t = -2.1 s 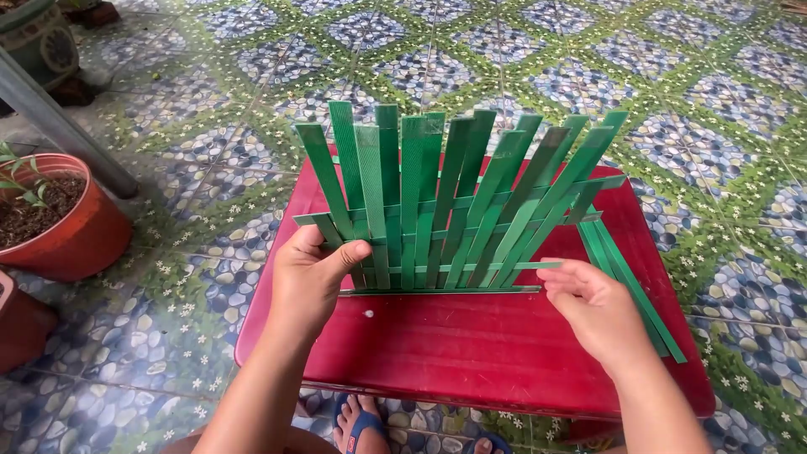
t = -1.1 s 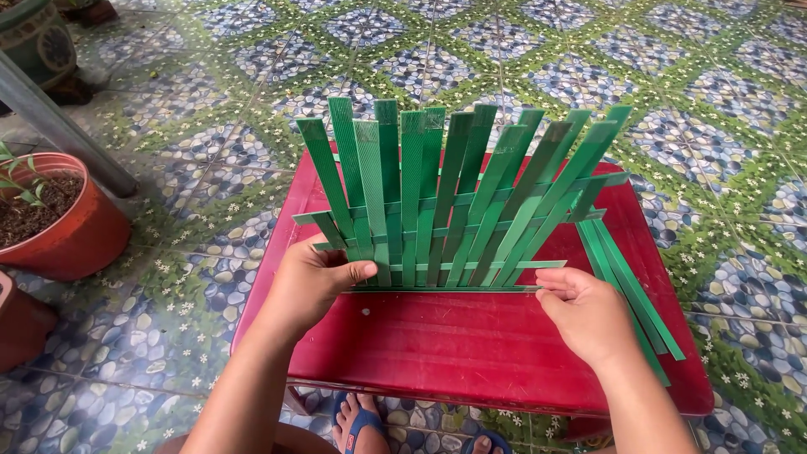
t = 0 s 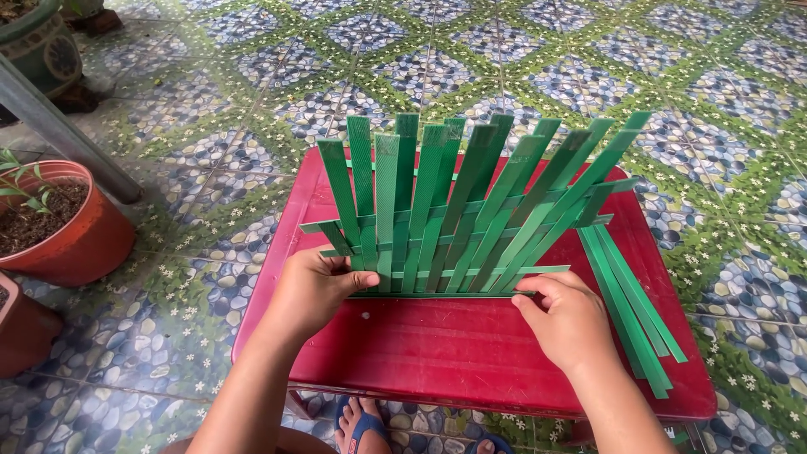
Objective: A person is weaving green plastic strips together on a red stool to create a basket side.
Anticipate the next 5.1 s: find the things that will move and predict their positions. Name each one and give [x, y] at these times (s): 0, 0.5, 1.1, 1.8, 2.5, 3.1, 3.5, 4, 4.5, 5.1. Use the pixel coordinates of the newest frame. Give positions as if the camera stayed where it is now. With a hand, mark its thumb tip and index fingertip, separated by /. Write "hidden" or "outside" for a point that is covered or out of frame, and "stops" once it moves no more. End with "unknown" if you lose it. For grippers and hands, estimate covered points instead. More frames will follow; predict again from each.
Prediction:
woven green plastic strip panel: [449, 222] [446, 230] [459, 229] [454, 224] [455, 235] [454, 234] [457, 217] [454, 210] [460, 209] [462, 212]
left hand: [374, 282]/[372, 273] [359, 290]/[357, 279] [369, 268]/[369, 265] [358, 247]/[372, 255] [361, 256]/[371, 247] [340, 233]/[340, 207] [340, 226]/[346, 231] [350, 235]/[356, 236] [356, 241]/[363, 243] [360, 241]/[368, 242]
right hand: [520, 301]/[518, 289] [508, 295]/[512, 291] [524, 295]/[531, 292] [554, 267]/[540, 269] [546, 275]/[534, 280] [584, 266]/[592, 234] [598, 238]/[600, 227] [576, 265]/[568, 269] [574, 267]/[569, 272] [566, 270]/[563, 277]

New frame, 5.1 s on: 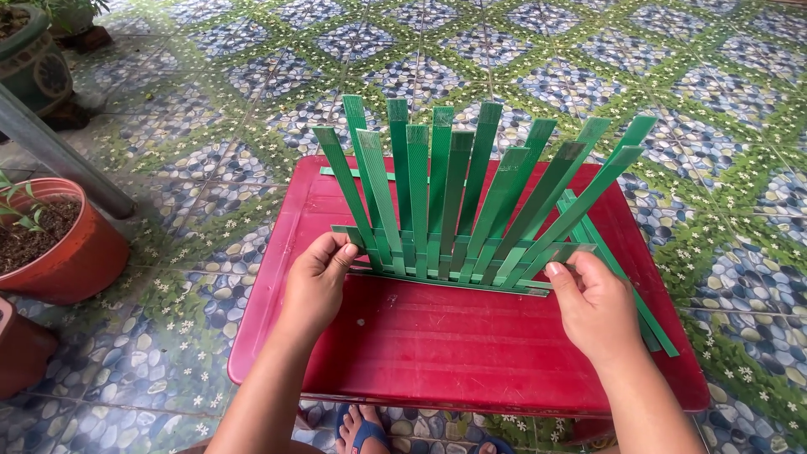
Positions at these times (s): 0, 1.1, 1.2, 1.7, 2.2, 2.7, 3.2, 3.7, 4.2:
woven green plastic strip panel: [451, 216] [451, 216] [450, 222] [450, 214] [446, 229] [444, 232] [447, 227] [451, 230] [452, 233]
left hand: [352, 248]/[360, 249] [357, 248]/[360, 241] [360, 249]/[352, 251] [357, 248]/[351, 260] [355, 251]/[351, 264] [348, 244]/[352, 262] [356, 257]/[358, 253] stops
right hand: [555, 269]/[553, 277] [550, 269]/[545, 276] [548, 273]/[550, 287] [554, 266]/[549, 280] [545, 273]/[538, 286] [545, 272]/[538, 267] [553, 279]/[546, 276] [556, 288]/[550, 295] [555, 295]/[544, 295]

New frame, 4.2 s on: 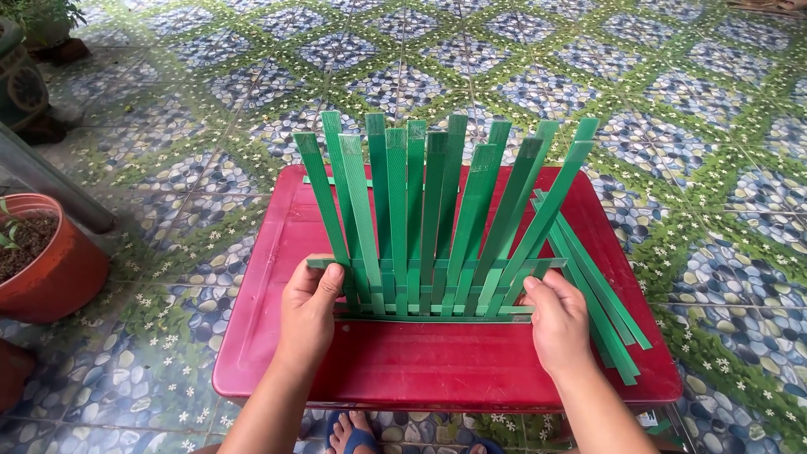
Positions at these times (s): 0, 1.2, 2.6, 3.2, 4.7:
left hand: [335, 267]/[343, 265] [330, 271]/[339, 281] [345, 280]/[346, 273] [300, 269]/[341, 275] [321, 294]/[351, 304]
right hand: [533, 295]/[523, 296] [523, 289]/[511, 285] [528, 291]/[542, 311] [579, 271]/[561, 290] [581, 280]/[550, 285]

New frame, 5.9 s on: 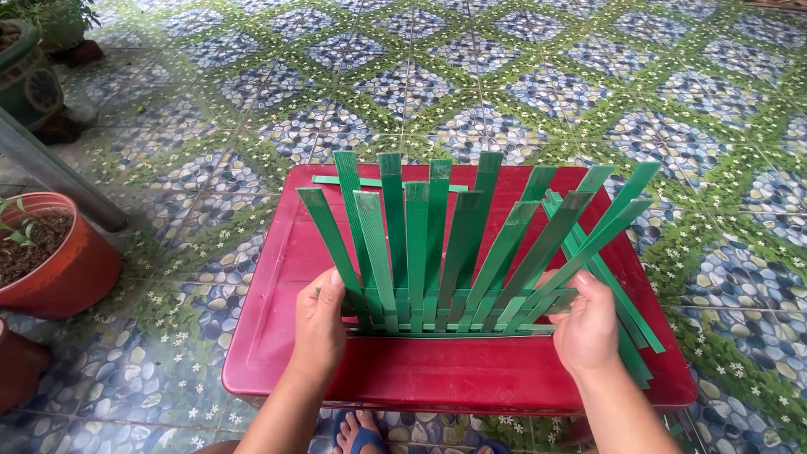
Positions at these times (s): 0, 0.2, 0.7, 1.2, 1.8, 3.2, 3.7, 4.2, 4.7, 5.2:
woven green plastic strip panel: [449, 267] [450, 270] [450, 270] [450, 270] [450, 270] [449, 269] [441, 252] [436, 262] [443, 253] [441, 249]
left hand: [337, 273]/[362, 292] [338, 273]/[361, 295] [341, 277]/[365, 293] [341, 276]/[366, 296] [342, 282]/[365, 297] [341, 285]/[365, 296] [337, 263]/[324, 296] [331, 268]/[357, 266] [342, 274]/[342, 262] [349, 273]/[353, 261]
right hand: [586, 276]/[541, 279] [583, 276]/[538, 281] [573, 283]/[538, 281] [573, 282]/[539, 283] [569, 284]/[534, 284] [571, 286]/[542, 288] [560, 264]/[547, 265] [527, 282]/[550, 272] [551, 259]/[559, 262] [549, 259]/[542, 265]

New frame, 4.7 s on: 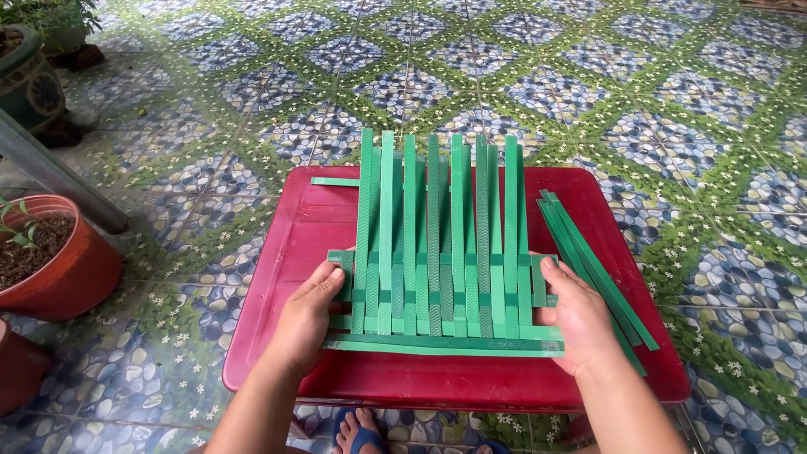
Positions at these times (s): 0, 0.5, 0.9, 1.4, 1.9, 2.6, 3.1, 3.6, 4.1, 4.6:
woven green plastic strip panel: [439, 252] [437, 248] [434, 256] [442, 232] [429, 216] [429, 207] [437, 216] stops
left hand: [339, 273]/[340, 262] [346, 273]/[351, 261] [326, 272]/[348, 261] [394, 290]/[388, 293] [384, 293]/[376, 300] [384, 287]/[378, 297] [398, 295]/[393, 302] [394, 291]/[392, 284] [395, 298]/[394, 297] [402, 296]/[396, 289]
right hand: [544, 258]/[553, 261] [542, 258]/[536, 264] [527, 270]/[533, 270] [526, 268]/[532, 258] [516, 274]/[516, 253] [515, 276]/[515, 259] [528, 270]/[531, 254] stops

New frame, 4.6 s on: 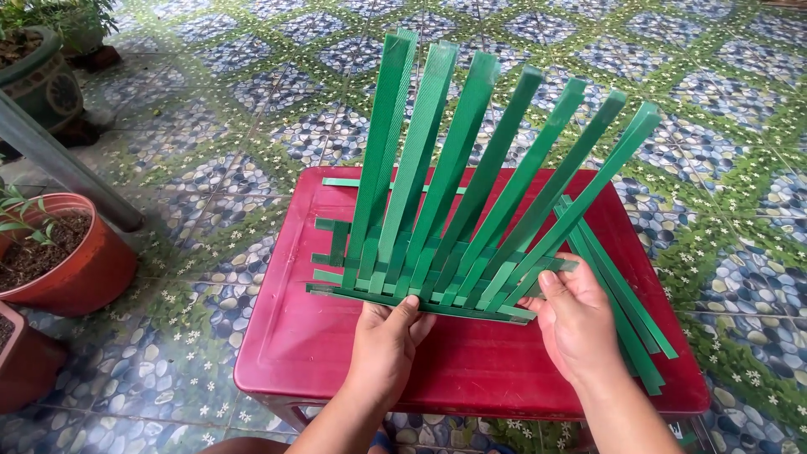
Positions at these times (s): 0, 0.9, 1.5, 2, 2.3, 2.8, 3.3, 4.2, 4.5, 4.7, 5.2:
woven green plastic strip panel: [454, 217] [437, 240] [438, 241] [444, 240] [444, 250] [441, 250] [441, 253] [440, 255] [440, 262] [439, 261] [436, 275]
left hand: [415, 299]/[408, 291] [374, 273]/[357, 252] [371, 277]/[355, 277] [372, 283]/[359, 273] [366, 276]/[358, 270] [365, 275]/[348, 275] [366, 274]/[357, 263] [370, 269]/[355, 256] [371, 272]/[359, 263] [369, 271]/[359, 261] [363, 268]/[365, 267]
right hand: [543, 274]/[547, 257] [542, 286]/[546, 268] [536, 290]/[531, 280] [566, 270]/[560, 258] [563, 275]/[553, 274] [559, 275]/[554, 277] [554, 282]/[547, 272] [539, 286]/[528, 279] [540, 288]/[529, 284] [538, 293]/[538, 293] [526, 281]/[524, 275]

